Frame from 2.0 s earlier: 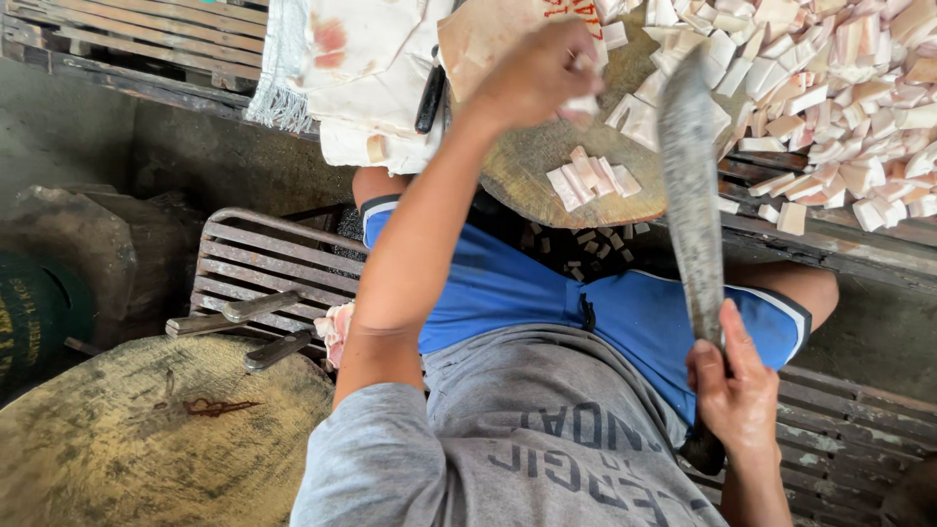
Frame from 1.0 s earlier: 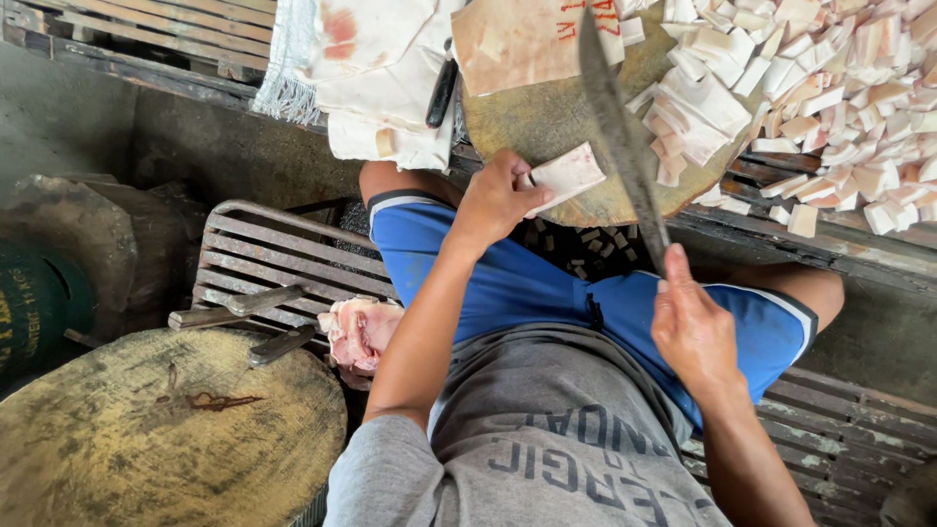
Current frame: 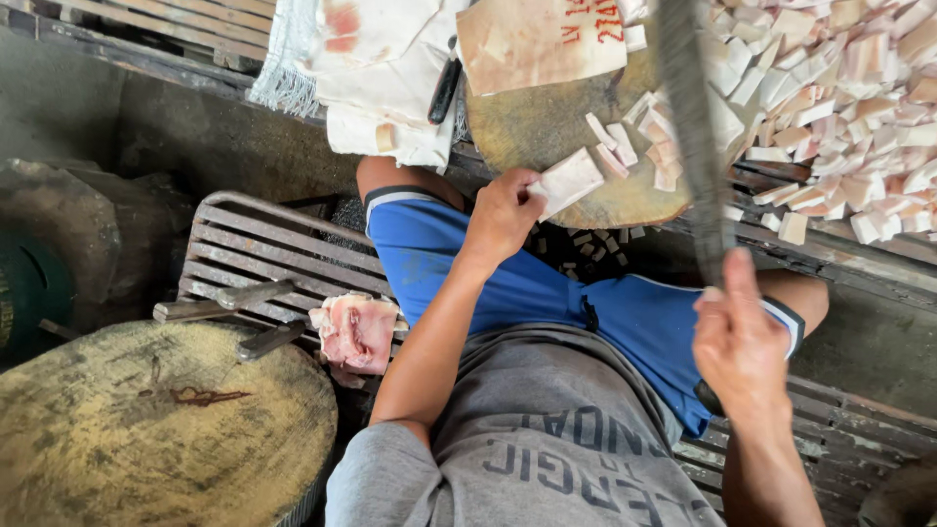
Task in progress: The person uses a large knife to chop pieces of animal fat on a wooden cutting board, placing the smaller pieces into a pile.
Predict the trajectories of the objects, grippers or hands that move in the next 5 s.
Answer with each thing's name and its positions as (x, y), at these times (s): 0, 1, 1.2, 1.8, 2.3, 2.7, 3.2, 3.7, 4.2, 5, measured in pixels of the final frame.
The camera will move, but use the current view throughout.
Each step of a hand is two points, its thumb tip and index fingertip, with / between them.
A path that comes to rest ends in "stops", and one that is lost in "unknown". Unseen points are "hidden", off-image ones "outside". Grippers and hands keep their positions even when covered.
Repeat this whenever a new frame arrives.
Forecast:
large machete knife: (700, 161) (588, 179) (680, 148) (666, 156) (620, 178) (801, 195) (836, 203) (840, 202) (651, 212) (703, 145)
narrow strip of pork fat: hidden hidden hidden hidden hidden hidden (704, 126) (702, 123) (628, 25) (591, 177)
left hand: (540, 195)/(534, 178) (553, 193)/(539, 178) (555, 191)/(538, 176) (561, 188)/(542, 174) (551, 208)/(539, 178) (633, 129)/(639, 97) (691, 125)/(695, 98) (688, 131)/(688, 124) (624, 35)/(624, 13) (561, 184)/(562, 169)
right hand: (717, 304)/(740, 254) (645, 303)/(644, 259) (705, 304)/(724, 257) (692, 296)/(714, 254) (665, 312)/(673, 260) (760, 305)/(812, 258) (780, 306)/(835, 264) (778, 303)/(834, 264) (683, 337)/(702, 290) (715, 286)/(744, 244)

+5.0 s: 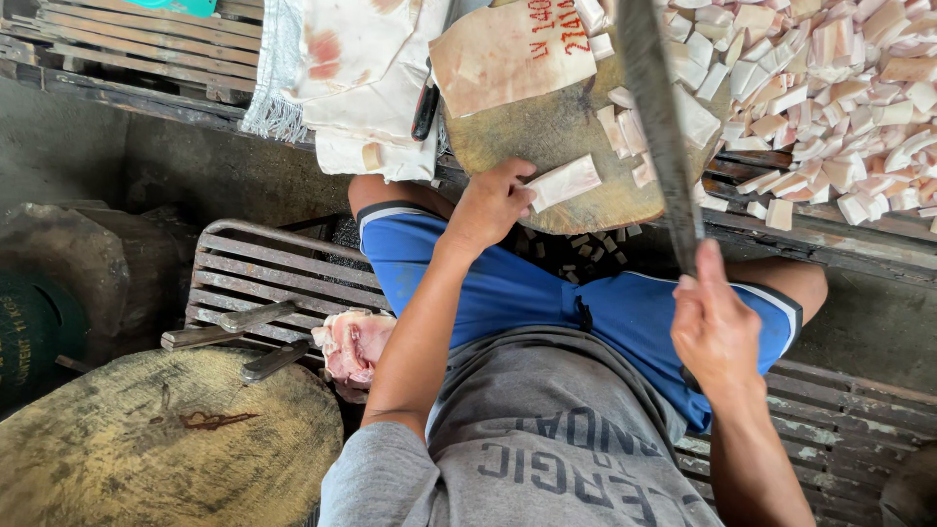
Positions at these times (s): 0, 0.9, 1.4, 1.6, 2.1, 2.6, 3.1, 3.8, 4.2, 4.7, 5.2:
large machete knife: (663, 146) (653, 183) (810, 184) (571, 189) (562, 193) (704, 165) (712, 175) (807, 182) (586, 241) (637, 165) (620, 192)
narrow strip of pork fat: (561, 184) (560, 191) (556, 200) (552, 207) (546, 208) (550, 202) hidden hidden hidden hidden hidden
narrow strip of pork fat: (697, 117) (697, 117) (697, 117) (697, 117) (697, 117) hidden hidden (706, 119) (548, 63) (569, 197) (561, 198)
left hand: (531, 193)/(532, 178) (533, 194)/(531, 191) (534, 198)/(532, 199) (534, 199)/(532, 197) (533, 208)/(521, 199) (530, 212)/(520, 201) (572, 139)/(578, 116) (678, 112)/(682, 101) (540, 55)/(547, 41) (549, 203)/(546, 192) (532, 208)/(525, 194)
right hand: (689, 284)/(712, 240) (667, 296)/(672, 263) (691, 323)/(712, 299) (640, 309)/(635, 263) (633, 323)/(624, 278) (700, 320)/(731, 285) (710, 302)/(743, 250) (757, 306)/(809, 263) (665, 357)/(665, 308) (679, 282)/(686, 236) (663, 309)/(662, 268)

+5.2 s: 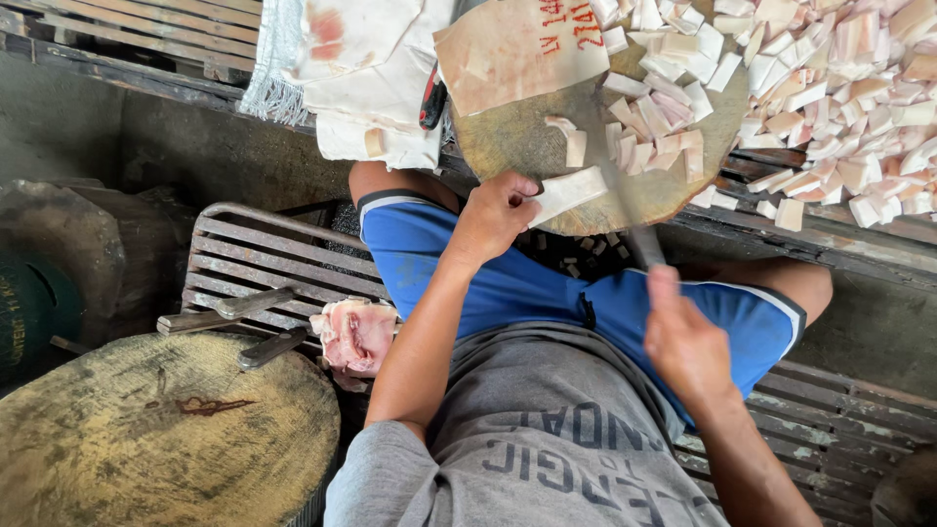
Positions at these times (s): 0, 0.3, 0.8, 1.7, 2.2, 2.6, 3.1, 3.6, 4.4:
large machete knife: (627, 190) (633, 187) (583, 179) (681, 154) (612, 172) (557, 191) (560, 209) (879, 85) (689, 142)
narrow strip of pork fat: (565, 195) (552, 208) (545, 206) (552, 195) (547, 202) (541, 204) hidden hidden hidden
pork fat slab with red stamp: (521, 53) (521, 53) (521, 53) (521, 53) (521, 53) (521, 53) (521, 53) (521, 53) outside
left hand: (535, 204)/(529, 189) (525, 218)/(521, 208) (522, 220)/(520, 211) (537, 204)/(529, 192) (544, 202)/(531, 190) (522, 226)/(510, 205) (567, 241)/(558, 231) (574, 176)/(562, 155) outside
right hand: (665, 311)/(666, 270) (678, 311)/(689, 265) (656, 313)/(652, 272) (710, 310)/(733, 266) (668, 309)/(677, 264) (634, 319)/(628, 282) (653, 315)/(641, 276) (845, 217)/(881, 177) (685, 243)/(712, 197)

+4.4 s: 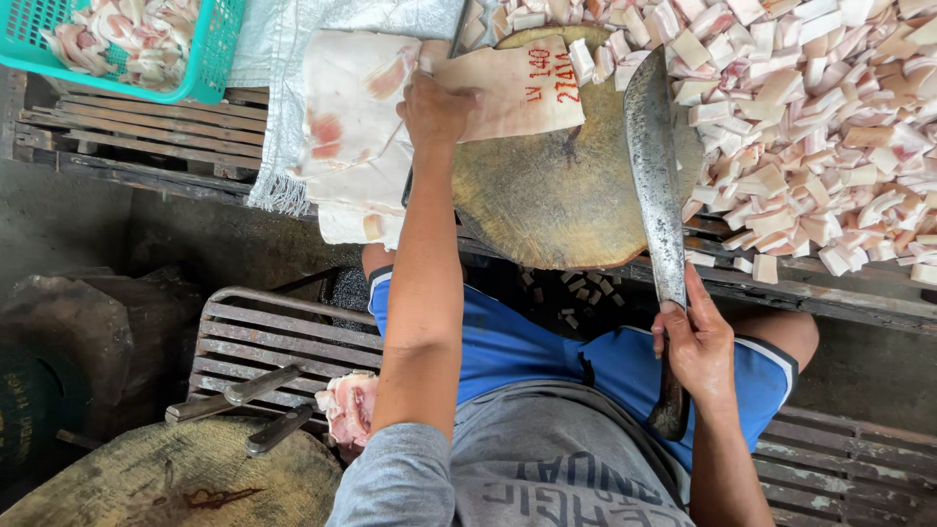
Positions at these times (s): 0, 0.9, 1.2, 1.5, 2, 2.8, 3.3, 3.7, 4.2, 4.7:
large machete knife: (659, 212) (782, 204) (691, 204) (591, 199) (868, 382) (648, 185) (621, 205) (691, 193) (788, 391) (636, 212)
pork fat slab with red stamp: (507, 91) (584, 202) (564, 229) (550, 237) (554, 231) (568, 238) (560, 235) (547, 243) (504, 264) (580, 230)
left hand: (479, 93)/(436, 80) (525, 259)/(561, 251) (504, 271)/(538, 266) (507, 268)/(476, 209) (520, 256)/(470, 214) (532, 242)/(512, 231) (516, 243)/(507, 235) (520, 246)/(508, 244) (470, 260)/(460, 257) (593, 184)/(592, 169)
right hand: (667, 306)/(687, 261) (756, 320)/(787, 279) (704, 323)/(728, 278) (642, 322)/(645, 277) (830, 377)/(913, 375) (681, 322)/(697, 276) (665, 330)/(672, 286) (717, 340)/(734, 305) (792, 377)/(793, 391) (666, 338)/(681, 294)

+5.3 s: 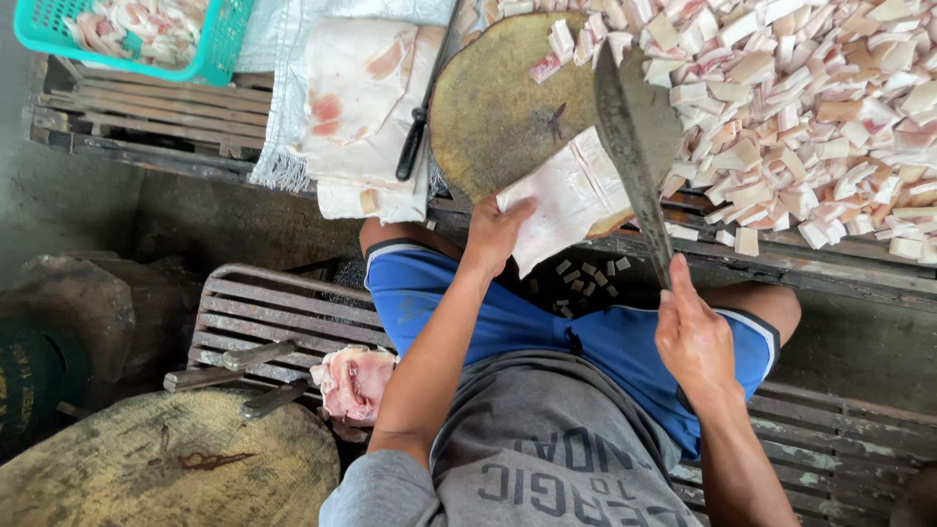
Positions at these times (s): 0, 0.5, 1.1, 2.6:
large machete knife: (632, 168) (686, 166) (780, 162) (769, 152)
pork fat slab with red stamp: (565, 198) (566, 199) (527, 200) (555, 201)
left hand: (533, 204)/(537, 195) (533, 202)/(536, 195) (501, 197)/(505, 191) (529, 211)/(520, 205)
right hand: (665, 300)/(680, 257) (659, 291)/(668, 253) (721, 311)/(775, 282) (715, 297)/(757, 260)

